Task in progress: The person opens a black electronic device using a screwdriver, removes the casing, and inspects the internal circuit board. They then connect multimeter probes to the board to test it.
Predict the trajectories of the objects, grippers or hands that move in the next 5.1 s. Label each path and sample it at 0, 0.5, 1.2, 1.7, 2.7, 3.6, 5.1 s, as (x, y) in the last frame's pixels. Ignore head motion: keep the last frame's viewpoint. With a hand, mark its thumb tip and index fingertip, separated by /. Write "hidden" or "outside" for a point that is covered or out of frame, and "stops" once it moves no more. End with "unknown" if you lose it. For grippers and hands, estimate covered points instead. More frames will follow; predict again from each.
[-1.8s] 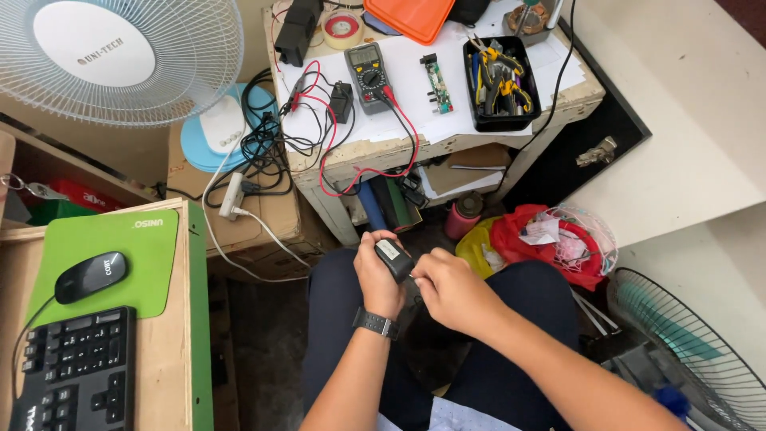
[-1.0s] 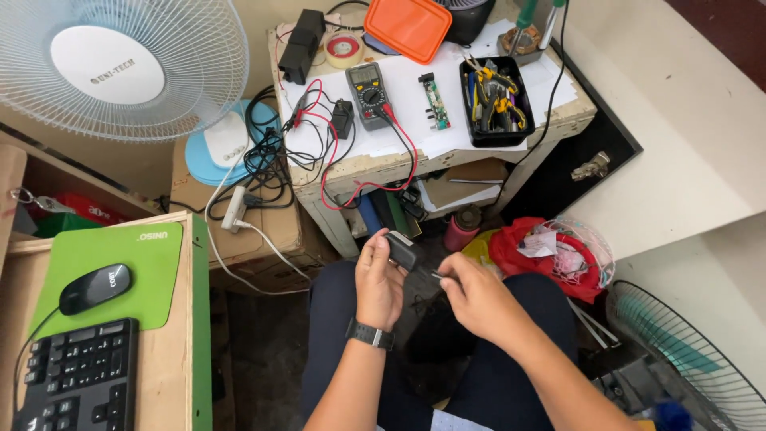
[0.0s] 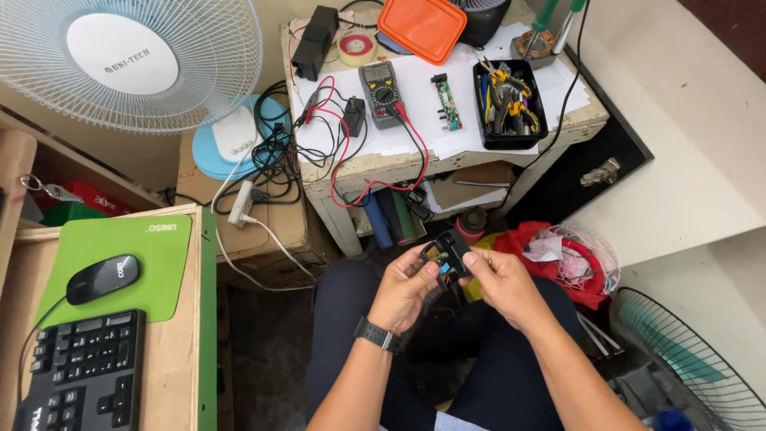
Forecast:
black adapter cover with white label: (456, 249) (461, 252) (460, 252) (460, 253) (457, 254) (461, 256) (457, 230)
black adapter base with plug prongs: (439, 263) (431, 262) (429, 263) (430, 263) (428, 264) (427, 262) (411, 252)
small tan and green circuit board with blue transformer: (439, 261) (430, 259) (428, 259) (428, 260) (427, 260) (427, 259) (410, 249)
left hand: (439, 261)/(438, 241) (414, 251)/(428, 231) (409, 251)/(424, 230) (410, 252)/(425, 232) (409, 252)/(423, 241) (408, 250)/(425, 233) (390, 241)/(407, 226)
right hand: (467, 257)/(457, 251) (475, 252)/(456, 253) (475, 255)/(457, 245) (475, 257)/(456, 247) (469, 258)/(449, 260) (476, 258)/(451, 256) (470, 234)/(450, 235)

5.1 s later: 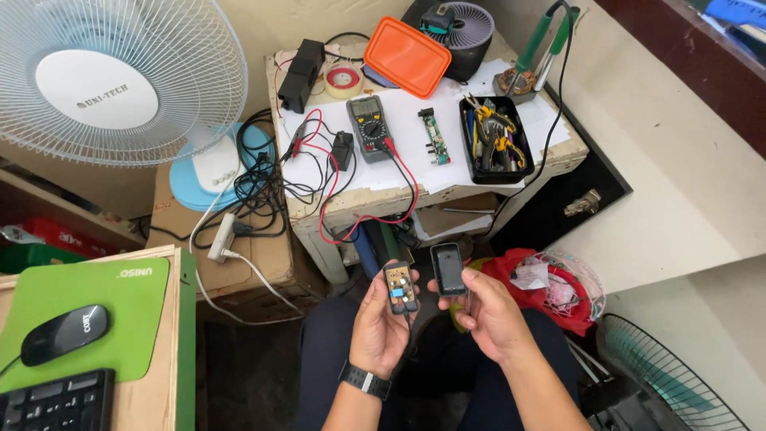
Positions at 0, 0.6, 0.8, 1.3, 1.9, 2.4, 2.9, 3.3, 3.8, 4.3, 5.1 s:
black adapter cover with white label: (448, 268) (423, 121) (409, 125) (407, 135) stops
black adapter base with plug prongs: (401, 291) (399, 293) (401, 289) (406, 286) (405, 311) (428, 309) (441, 297) (445, 290) (435, 276) (424, 285) (408, 295)
small tan and green circuit board with blue transformer: (400, 287) (397, 288) (399, 286) (405, 282) (411, 296) (418, 310) (439, 294) (443, 286) (434, 273) (422, 283) (406, 292)
thin metal prying tool: hidden (443, 135) (448, 186) (461, 320) (464, 333) (467, 348) hidden hidden hidden hidden (464, 333)
left hand: (380, 280)/(396, 263) (378, 283)/(392, 264) (380, 280)/(393, 262) (388, 275)/(397, 262) (381, 287)/(418, 275) (393, 291)/(426, 285) (394, 304)/(422, 273) (400, 298)/(403, 265) (369, 255)/(352, 181) (404, 294)/(413, 251) (392, 303)/(389, 270)
right hand: (461, 272)/(441, 272) (417, 138)/(433, 129) (401, 133)/(425, 118) (438, 309)/(426, 307) (423, 342)/(423, 323) (440, 337)/(443, 317) (463, 320)/(459, 304) (465, 311)/(459, 292) (458, 296)/(450, 282) (448, 302)/(441, 288) (434, 328)/(434, 312)

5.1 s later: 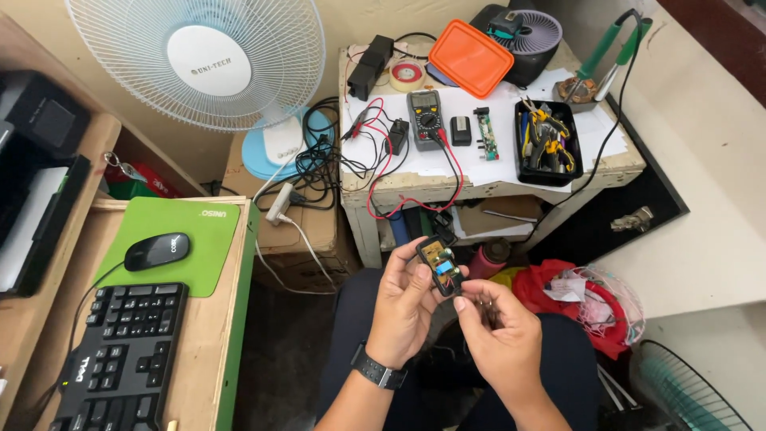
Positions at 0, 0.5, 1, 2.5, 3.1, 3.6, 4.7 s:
black adapter base with plug prongs: (440, 267) (443, 271) (438, 265) (430, 261) (357, 240) (381, 260) (391, 261)
small tan and green circuit board with blue transformer: (439, 263) (443, 267) (436, 261) (429, 258) (356, 237) (380, 257) (390, 259)
thin metal prying tool: (488, 310) (491, 316) (491, 313) (489, 308) (474, 208) hidden hidden
left hand: (426, 269)/(426, 243) (429, 272)/(421, 257) (419, 268)/(427, 243) (418, 267)/(408, 237) (338, 234)/(363, 221) (366, 244)/(377, 227) (377, 238)/(386, 231)
right hand: (461, 301)/(463, 287) (468, 298)/(469, 287) (463, 305)/(462, 294) (457, 295)/(464, 269) (457, 200)/(447, 202) (413, 138)/(403, 133) (356, 123)/(362, 128)

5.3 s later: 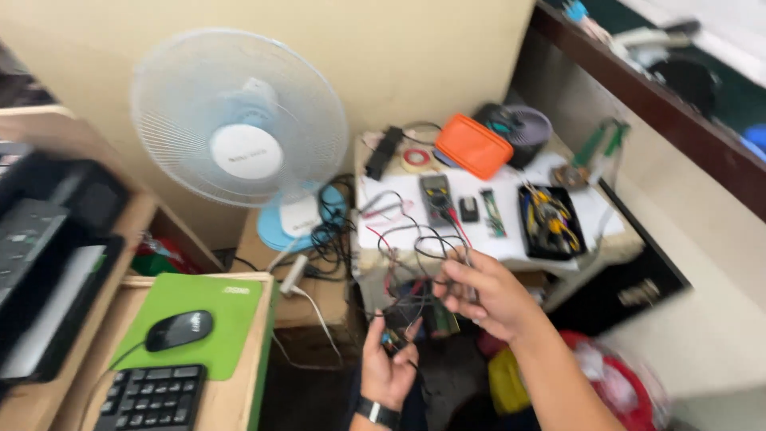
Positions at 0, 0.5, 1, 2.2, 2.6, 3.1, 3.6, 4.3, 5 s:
black adapter base with plug prongs: (394, 342) (459, 371) (438, 349) (485, 338) (445, 378) (434, 389) (452, 339) (490, 289) (491, 292)
small tan and green circuit board with blue transformer: (390, 342) (459, 370) (437, 344) (485, 335) (444, 372) (434, 388) (452, 338) (490, 289) (491, 290)
thin metal prying tool: (467, 278) (505, 389) hidden hidden hidden (456, 422) (467, 372) (501, 311) (511, 322)
left hand: (382, 315)/(391, 307) (487, 381)/(466, 358) (451, 350)/(437, 328) (484, 350)/(481, 321) (442, 389)/(451, 398) (431, 408)/(445, 414) (450, 362)/(459, 356) (487, 294)/(490, 302) (497, 309)/(492, 305)
right hand: (446, 267)/(449, 273) (499, 373)/(490, 377) (471, 296)/(474, 298) (484, 366)/(477, 349) (475, 413)/(467, 387) outside/(459, 415) outside (449, 379)/(448, 379) (527, 342)/(521, 327)

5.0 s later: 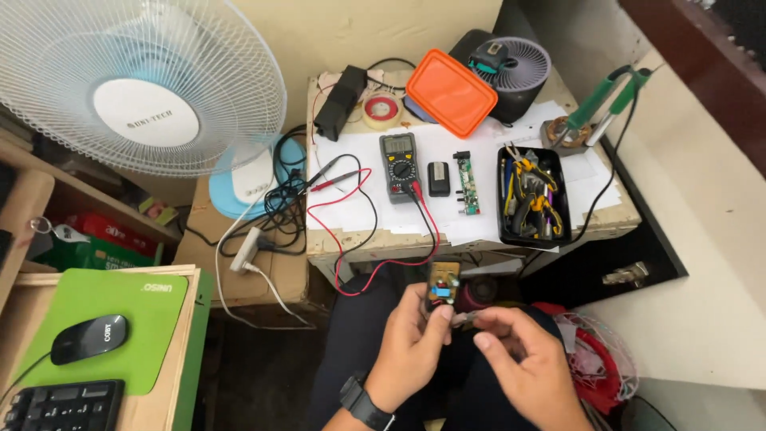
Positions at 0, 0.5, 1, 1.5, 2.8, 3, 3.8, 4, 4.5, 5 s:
black adapter base with plug prongs: (443, 285) (417, 287) (438, 297) (435, 298) (438, 299) (437, 299) (429, 300) (411, 292) (405, 290) (426, 307)
small tan and green circuit board with blue transformer: (443, 283) (415, 284) (437, 292) (435, 293) (438, 298) (437, 297) (429, 299) (410, 290) (404, 287) (426, 306)
thin metal prying tool: (464, 318) (473, 326) (481, 316) (476, 309) (479, 316) (478, 315) (471, 316) (471, 320) (479, 319) (520, 291)
left hand: (447, 308)/(444, 299) (427, 314)/(427, 304) (451, 336)/(452, 309) (451, 338)/(450, 312) (440, 336)/(435, 304) (439, 336)/(434, 306) (423, 315)/(428, 302) (400, 303)/(412, 293) (392, 293)/(420, 287) (414, 308)/(438, 299)
right hand: (481, 338)/(478, 320) (477, 323)/(469, 320) (462, 315)/(450, 310) (457, 312)/(447, 310) (454, 319)/(447, 310) (454, 319)/(445, 309) (448, 321)/(439, 311) (473, 314)/(454, 285) (470, 326)/(462, 294) (505, 302)/(494, 286)

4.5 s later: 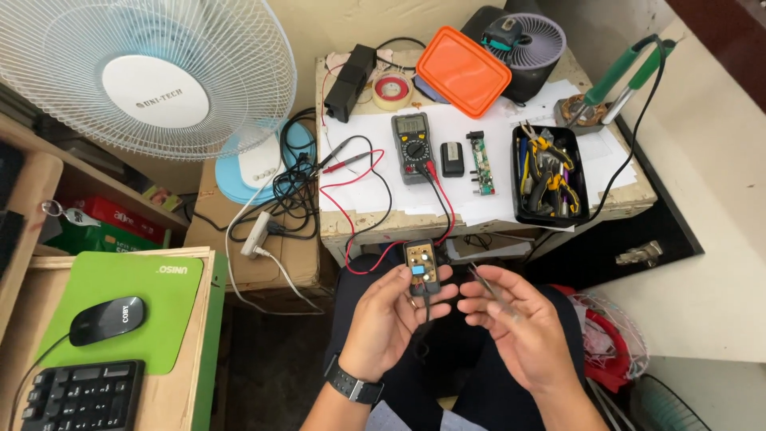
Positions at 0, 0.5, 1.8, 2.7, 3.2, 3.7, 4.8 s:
black adapter base with plug prongs: (421, 268) (443, 284) (440, 301) (451, 306) (451, 289) (449, 286) (430, 269)
small tan and green circuit board with blue transformer: (420, 265) (443, 283) (439, 299) (450, 308) (444, 310) (441, 317) (434, 314)
thin metal prying tool: (496, 296) (539, 265) (508, 290) (501, 293) (502, 294) (500, 334) (480, 351)
left hand: (409, 270)/(436, 264) (432, 284)/(455, 276) (452, 318)/(447, 297) (467, 327)/(458, 303) (458, 314)/(435, 308) (445, 310)/(432, 308) (442, 298)/(420, 287)
right hand: (487, 303)/(478, 272) (525, 277)/(512, 262) (486, 297)/(492, 291) (481, 298)/(492, 292) (489, 303)/(495, 292) (460, 324)/(459, 320) (439, 341)/(462, 314)

